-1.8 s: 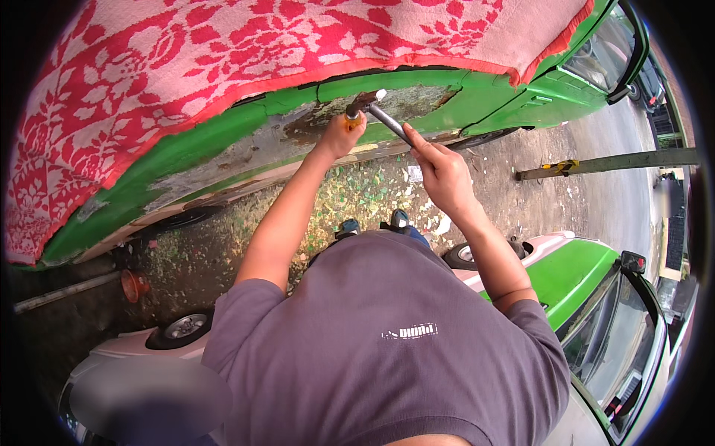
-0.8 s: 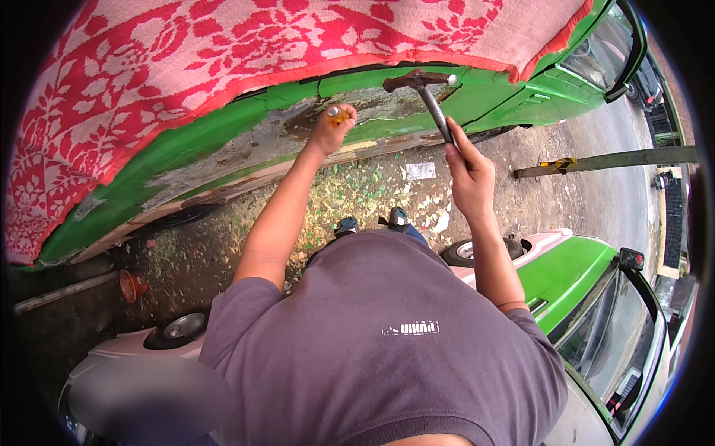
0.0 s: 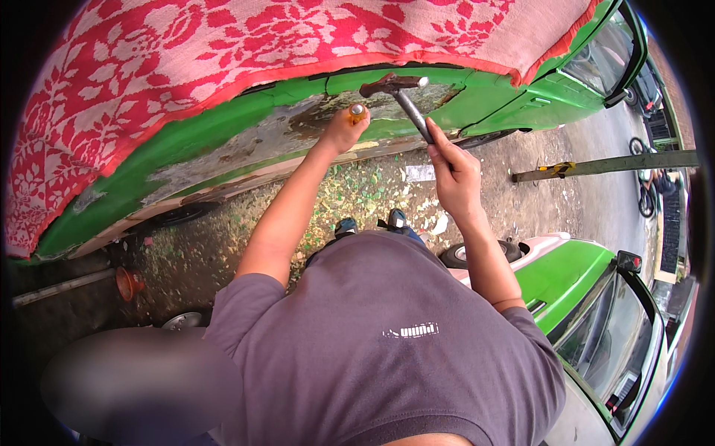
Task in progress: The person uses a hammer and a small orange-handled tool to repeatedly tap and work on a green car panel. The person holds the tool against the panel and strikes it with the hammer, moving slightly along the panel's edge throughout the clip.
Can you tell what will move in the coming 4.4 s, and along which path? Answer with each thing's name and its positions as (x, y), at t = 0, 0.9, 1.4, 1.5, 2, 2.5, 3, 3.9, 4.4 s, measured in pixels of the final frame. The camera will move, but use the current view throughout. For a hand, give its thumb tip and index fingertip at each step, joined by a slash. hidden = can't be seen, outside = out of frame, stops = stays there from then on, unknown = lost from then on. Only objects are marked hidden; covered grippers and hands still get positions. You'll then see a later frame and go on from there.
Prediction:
metal hammer: (408, 105) (408, 110) (415, 112) (412, 118) (432, 112) (404, 98) (418, 87) (398, 92) (418, 90)
orange-handled chisel: (355, 115) (359, 112) (369, 110) (367, 110) (354, 108) (349, 107) (352, 107) stops
right hand: (430, 149)/(429, 119) (431, 152)/(428, 122) (433, 153)/(429, 125) (432, 158)/(429, 131) (443, 153)/(446, 128) (436, 139)/(431, 112) (440, 131)/(436, 102) (434, 131)/(427, 103) (436, 135)/(435, 105)

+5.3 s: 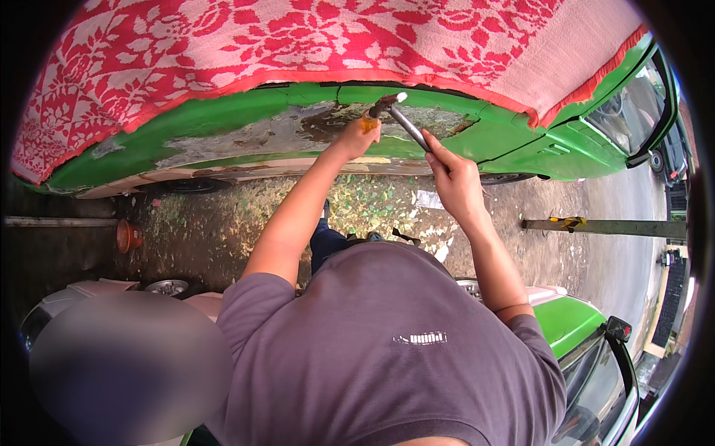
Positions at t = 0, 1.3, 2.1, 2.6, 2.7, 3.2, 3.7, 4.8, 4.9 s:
metal hammer: (401, 118) (423, 115) (419, 106) (407, 126) (420, 109) (452, 127) (447, 126) (445, 107) (421, 124)
orange-handled chisel: (369, 123) (365, 129) (366, 124) (366, 126) (364, 122) (320, 156) (339, 142) (376, 122) (379, 119)
left hand: (378, 131)/(377, 133) (376, 137)/(374, 139) (376, 133)/(375, 134) (378, 135)/(376, 137) (375, 133)/(373, 135) (343, 152)/(344, 150) (358, 146)/(358, 145) (381, 133)/(379, 134) (384, 134)/(382, 134)
right hand: (432, 160)/(427, 134) (442, 159)/(442, 128) (438, 151)/(435, 119) (432, 161)/(425, 134) (440, 154)/(439, 126) (464, 169)/(468, 145) (458, 169)/(461, 146) (454, 157)/(456, 126) (445, 165)/(442, 136)

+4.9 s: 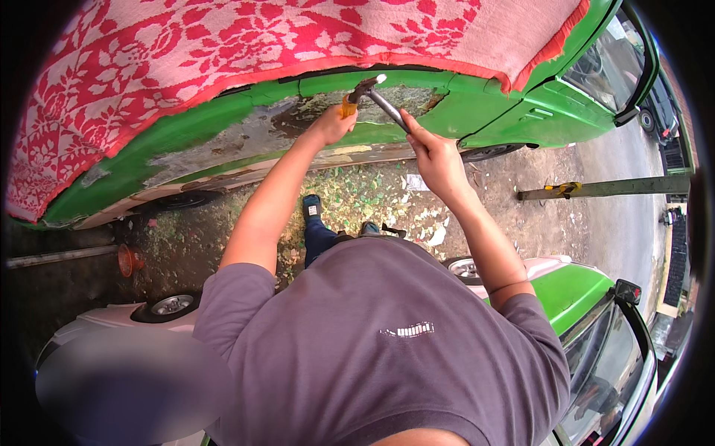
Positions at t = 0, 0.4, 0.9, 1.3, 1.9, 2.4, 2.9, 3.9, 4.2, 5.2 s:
metal hammer: (382, 103) (385, 106) (378, 99) (384, 94) (380, 111) (398, 89) (404, 91) (430, 86) (402, 85) (398, 84)
right hand: (413, 140)/(404, 111) (417, 138)/(409, 110) (413, 138)/(401, 113) (413, 134)/(407, 106) (409, 143)/(399, 120) (419, 132)/(417, 103) (418, 133)/(418, 101) (431, 134)/(439, 104) (422, 129)/(419, 100) (415, 128)/(413, 97)

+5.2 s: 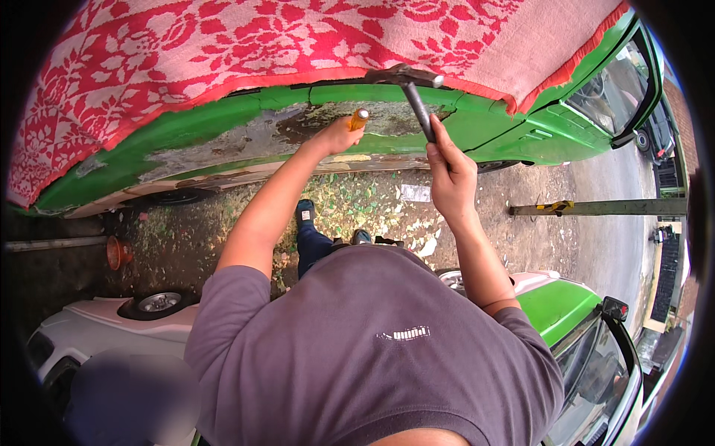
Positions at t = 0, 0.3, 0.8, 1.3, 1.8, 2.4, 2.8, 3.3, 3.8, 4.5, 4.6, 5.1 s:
metal hammer: (416, 101) (392, 118) (424, 96) (427, 100) (389, 120) (423, 110) (430, 115) (427, 114) (423, 111) (419, 116) (419, 112) (411, 103)
orange-handled chisel: (359, 119) (357, 122) (356, 121) (355, 119) (353, 119) (330, 124) (342, 117) (347, 123) (349, 124) (363, 143) (352, 137) (325, 128)
left hand: (363, 133)/(360, 133) (363, 131)/(360, 131) (361, 134)/(358, 134) (361, 132)/(358, 132) (359, 133)/(357, 134) (344, 139)/(344, 135) (350, 129)/(349, 130) (355, 134)/(352, 136) (354, 135)/(351, 135) (369, 148)/(361, 145) (359, 143)/(352, 141) (345, 132)/(340, 137)
right hand: (427, 146)/(430, 116) (414, 160)/(410, 131) (434, 143)/(437, 115) (432, 144)/(436, 117) (412, 156)/(408, 128) (433, 150)/(438, 124) (439, 158)/(444, 134) (438, 157)/(442, 134) (436, 155)/(438, 131) (430, 157)/(432, 135) (431, 153)/(433, 131) (437, 137)/(430, 116)

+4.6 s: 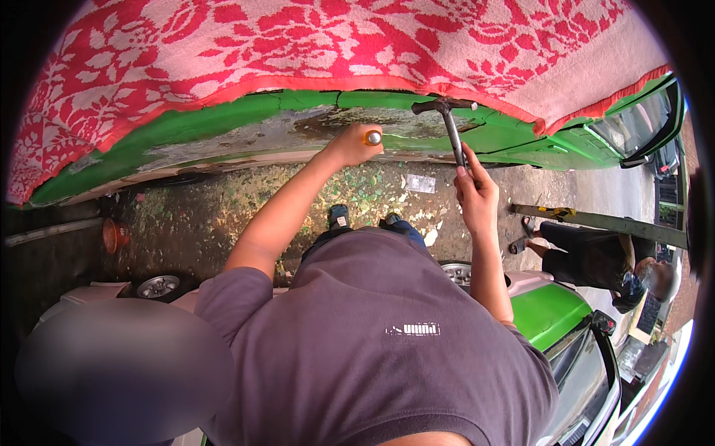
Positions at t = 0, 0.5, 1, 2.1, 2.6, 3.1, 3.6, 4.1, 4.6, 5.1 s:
metal hammer: (450, 126) (442, 115) (447, 120) (461, 150) (464, 131) (438, 113) (409, 121) (430, 107) (401, 129) (422, 115)
orange-handled chisel: (372, 138) (344, 127) (368, 126) (403, 155) (332, 151) (354, 128) (356, 126) (354, 129) (363, 126) (354, 130)
left hand: (379, 146)/(371, 143) (366, 132)/(359, 137) (378, 133)/(371, 135) (397, 153)/(388, 147) (354, 146)/(351, 149) (367, 136)/(362, 137) stops
right hand: (457, 172)/(462, 147) (466, 155)/(460, 131) (469, 156)/(462, 132) (469, 180)/(469, 160) (475, 170)/(474, 146) (458, 156)/(454, 128) (444, 154)/(435, 128) (454, 150)/(448, 121) (440, 160)/(426, 138) (443, 153)/(435, 127)

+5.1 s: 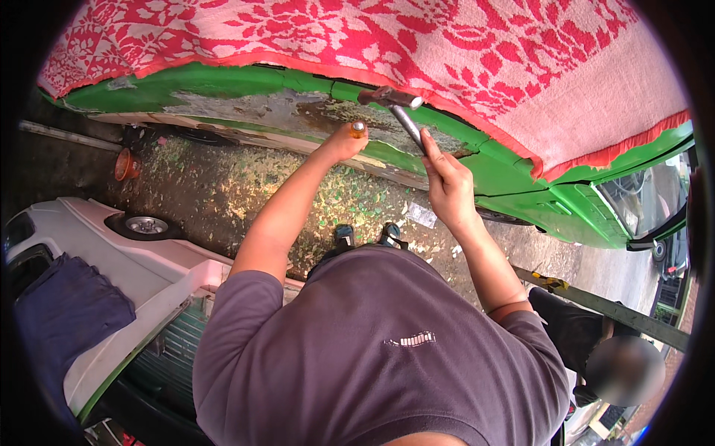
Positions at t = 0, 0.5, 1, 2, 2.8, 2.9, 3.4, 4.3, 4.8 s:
metal hammer: (404, 118) (384, 126) (415, 118) (438, 135) (407, 144) (409, 145) (436, 149) (414, 154) (448, 161)
orange-handled chisel: (356, 130) (352, 132) (360, 130) (372, 134) (372, 140) (373, 143) (373, 138) (377, 136) (379, 140)
left hand: (368, 139)/(363, 144) (365, 141)/(362, 145) (376, 139)/(365, 140) (383, 138)/(376, 139) (385, 144)/(378, 145) (385, 143)/(378, 143) (384, 143)/(378, 141) (386, 141)/(382, 138) (387, 140)/(378, 143)
right hand: (420, 162)/(413, 132) (411, 164)/(402, 135) (433, 159)/(433, 131) (438, 176)/(444, 146) (429, 184)/(424, 156) (430, 183)/(427, 154) (438, 187)/(445, 162) (432, 187)/(432, 162) (448, 191)/(454, 170)

